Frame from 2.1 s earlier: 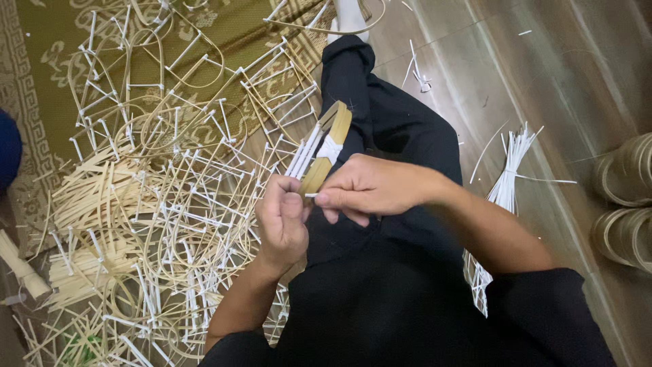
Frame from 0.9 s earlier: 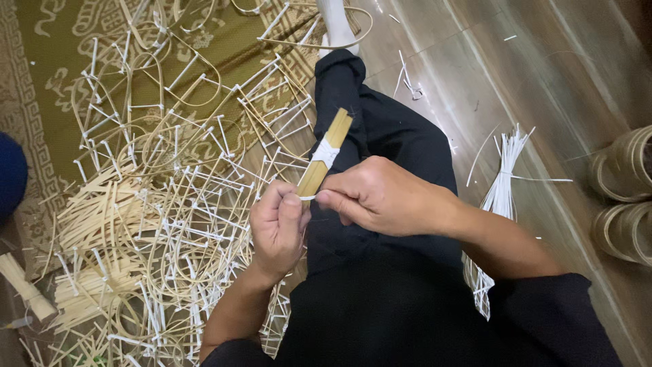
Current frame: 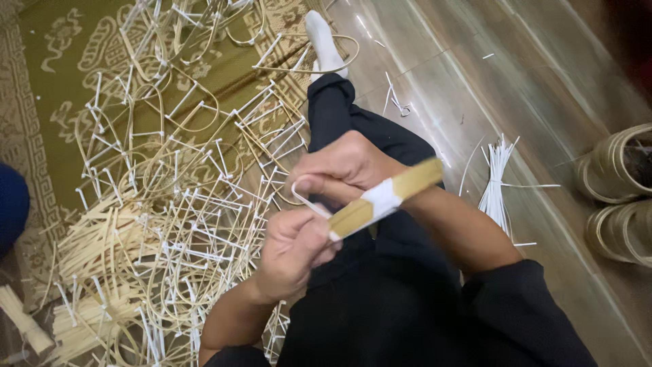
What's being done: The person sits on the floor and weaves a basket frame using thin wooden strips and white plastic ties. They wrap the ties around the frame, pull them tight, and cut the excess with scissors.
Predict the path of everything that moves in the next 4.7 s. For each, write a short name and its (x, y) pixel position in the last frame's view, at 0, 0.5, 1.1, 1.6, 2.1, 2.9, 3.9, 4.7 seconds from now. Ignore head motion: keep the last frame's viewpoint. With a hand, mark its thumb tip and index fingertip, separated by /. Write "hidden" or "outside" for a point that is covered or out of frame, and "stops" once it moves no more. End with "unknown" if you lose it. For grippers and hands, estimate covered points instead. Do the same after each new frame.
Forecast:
U-shaped bamboo frame with white crossbars: (381, 200) (335, 145) (357, 130) (342, 142) (305, 149) (388, 173) (334, 145) (316, 138)
white plastic tie: (308, 202) (282, 171) (283, 224) (327, 196) (298, 177) (336, 194) (309, 194) (330, 192)
left hand: (316, 224)/(333, 244) (293, 181)/(310, 179) (322, 167)/(325, 171) (306, 174)/(314, 191) (264, 164)/(269, 180) (337, 210)/(348, 221) (338, 195)/(346, 191) (316, 182)/(319, 182)
right hand: (301, 186)/(300, 188) (326, 205)/(318, 174) (318, 217)/(301, 205) (359, 201)/(347, 189) (416, 255)/(402, 221) (318, 175)/(315, 176) (365, 206)/(354, 167) (342, 192)/(332, 187)

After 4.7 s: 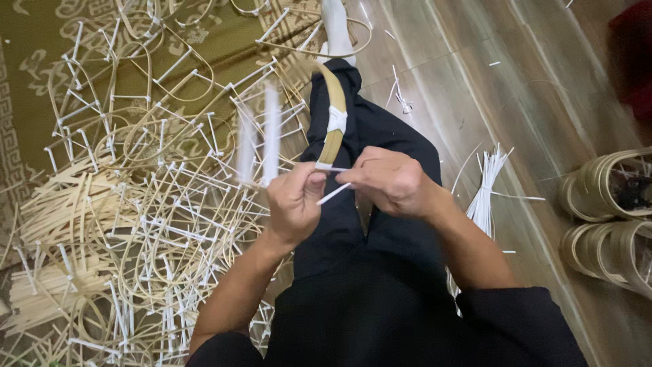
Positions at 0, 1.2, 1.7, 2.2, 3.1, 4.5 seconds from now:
U-shaped bamboo frame with white crossbars: (326, 122) (344, 137) (394, 179) (307, 121) (285, 103) (393, 152)
white plastic tie: (335, 181) (327, 181) (324, 190) (297, 173) (312, 167) (331, 179)
left hand: (322, 169)/(323, 169) (334, 180)/(329, 187) (337, 211)/(350, 222) (340, 175)/(344, 164) (276, 151)/(276, 164) (336, 196)/(352, 195)
right hand: (348, 183)/(339, 177) (341, 197)/(336, 189) (311, 171)/(306, 160) (345, 189)/(340, 150) (359, 183)/(351, 165) (315, 163)/(311, 151)

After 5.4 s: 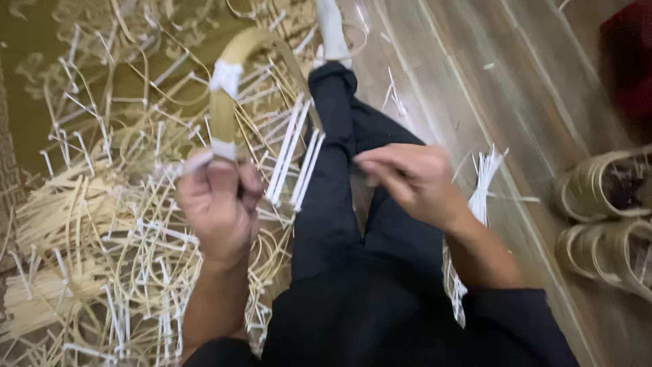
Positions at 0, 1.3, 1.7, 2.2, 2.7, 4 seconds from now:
U-shaped bamboo frame with white crossbars: (250, 102) (336, 129) (325, 123) (280, 132) (259, 244) (294, 236)
white plastic tie: (216, 152) (312, 175) (299, 167) (205, 122) (298, 173) (332, 172)
left hand: (251, 162)/(260, 161) (299, 170)/(304, 182) (288, 167)/(295, 167) (200, 132)/(203, 128) (290, 166)/(297, 161) (329, 180)/(327, 179)
right hand: (371, 162)/(360, 158) (324, 188)/(326, 197) (313, 174)/(317, 188) (337, 185)/(341, 195) (342, 164)/(335, 155) (338, 172)/(332, 168)

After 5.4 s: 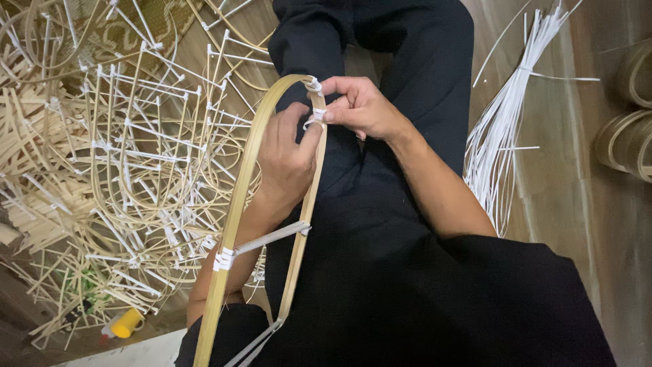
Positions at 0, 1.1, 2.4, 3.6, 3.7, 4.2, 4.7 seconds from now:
U-shaped bamboo frame with white crossbars: (263, 214) (258, 217) (282, 219) (293, 215) (292, 216) (296, 215) (274, 171)
left hand: (318, 128)/(316, 118) (319, 129)/(320, 124) (317, 105)/(308, 91) (312, 101)/(300, 93) (308, 101)/(298, 93) (304, 88)/(305, 88) (245, 84)/(282, 98)
right hand: (325, 115)/(314, 99) (325, 118)/(313, 98) (320, 112)/(309, 90) (314, 110)/(304, 71) (313, 114)/(303, 71) (317, 112)/(304, 71) (334, 97)/(338, 44)

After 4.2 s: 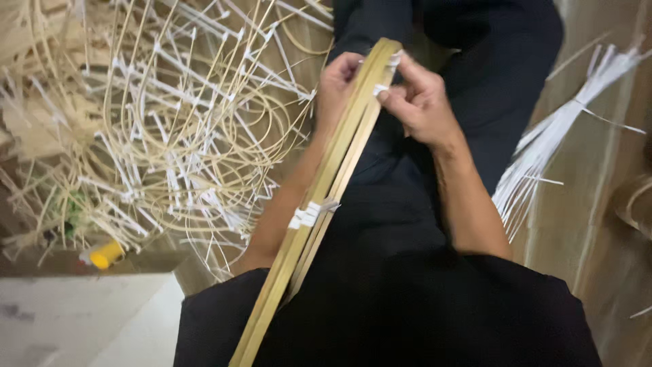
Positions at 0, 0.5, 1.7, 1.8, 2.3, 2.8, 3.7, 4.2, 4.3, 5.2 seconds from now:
U-shaped bamboo frame with white crossbars: (326, 194) (335, 146) (290, 90) (282, 87) (267, 86) (249, 97) (225, 101) stops
white plastic tie: (380, 91) hidden outside outside outside outside outside hidden hidden hidden
left hand: (373, 64)/(373, 64) (338, 41)/(367, 68) (156, 91)/(181, 113) (139, 86)/(171, 101) (115, 58)/(146, 73) (106, 71)/(133, 100) (88, 99)/(90, 135) (87, 97)/(83, 131) (87, 99)/(83, 135) (89, 104)/(83, 139)
right hand: (381, 94)/(382, 44) (408, 82)/(431, 26) (537, 134)/(542, 131) (539, 143)/(541, 139) (512, 122)/(510, 127) (514, 117)/(520, 115) (526, 168)/(543, 160) (519, 167)/(533, 161) stops

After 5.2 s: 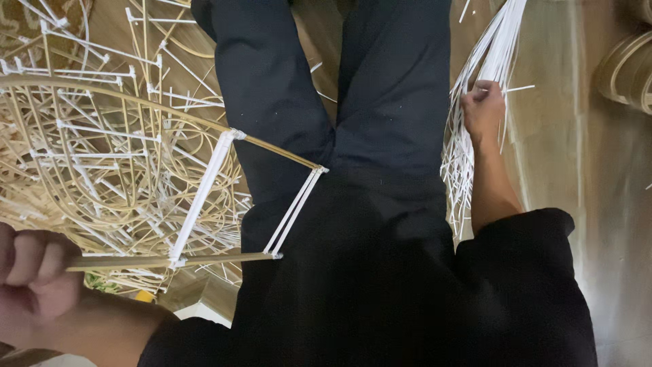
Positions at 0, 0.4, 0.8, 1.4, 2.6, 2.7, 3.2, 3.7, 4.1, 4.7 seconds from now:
U-shaped bamboo frame with white crossbars: (127, 178) (125, 176) (128, 177) (160, 147) (35, 157) (36, 158) (155, 114) (103, 131) (29, 142) (243, 218)
white plastic tie: hidden hidden hidden (163, 64) outside outside (124, 19) (48, 50) outside (265, 137)
white plastic tie: hidden hidden hidden hidden (257, 182) (331, 118) outside (228, 223) (276, 194) (233, 329)
left hand: outside outside outside/(5, 289) (129, 247)/(142, 248) (35, 233)/(88, 238) (45, 230)/(97, 236) (170, 207)/(195, 204) (121, 221)/(160, 213) (60, 230)/(110, 232) (199, 310)/(229, 282)
right hand: (465, 91)/(479, 79) (475, 82)/(482, 68) (496, 71)/(491, 71) (518, 145)/(520, 146) (422, 158)/(421, 156) (445, 141)/(444, 142) (312, 306)/(314, 294) (277, 243)/(282, 237) (458, 169)/(462, 167) outside

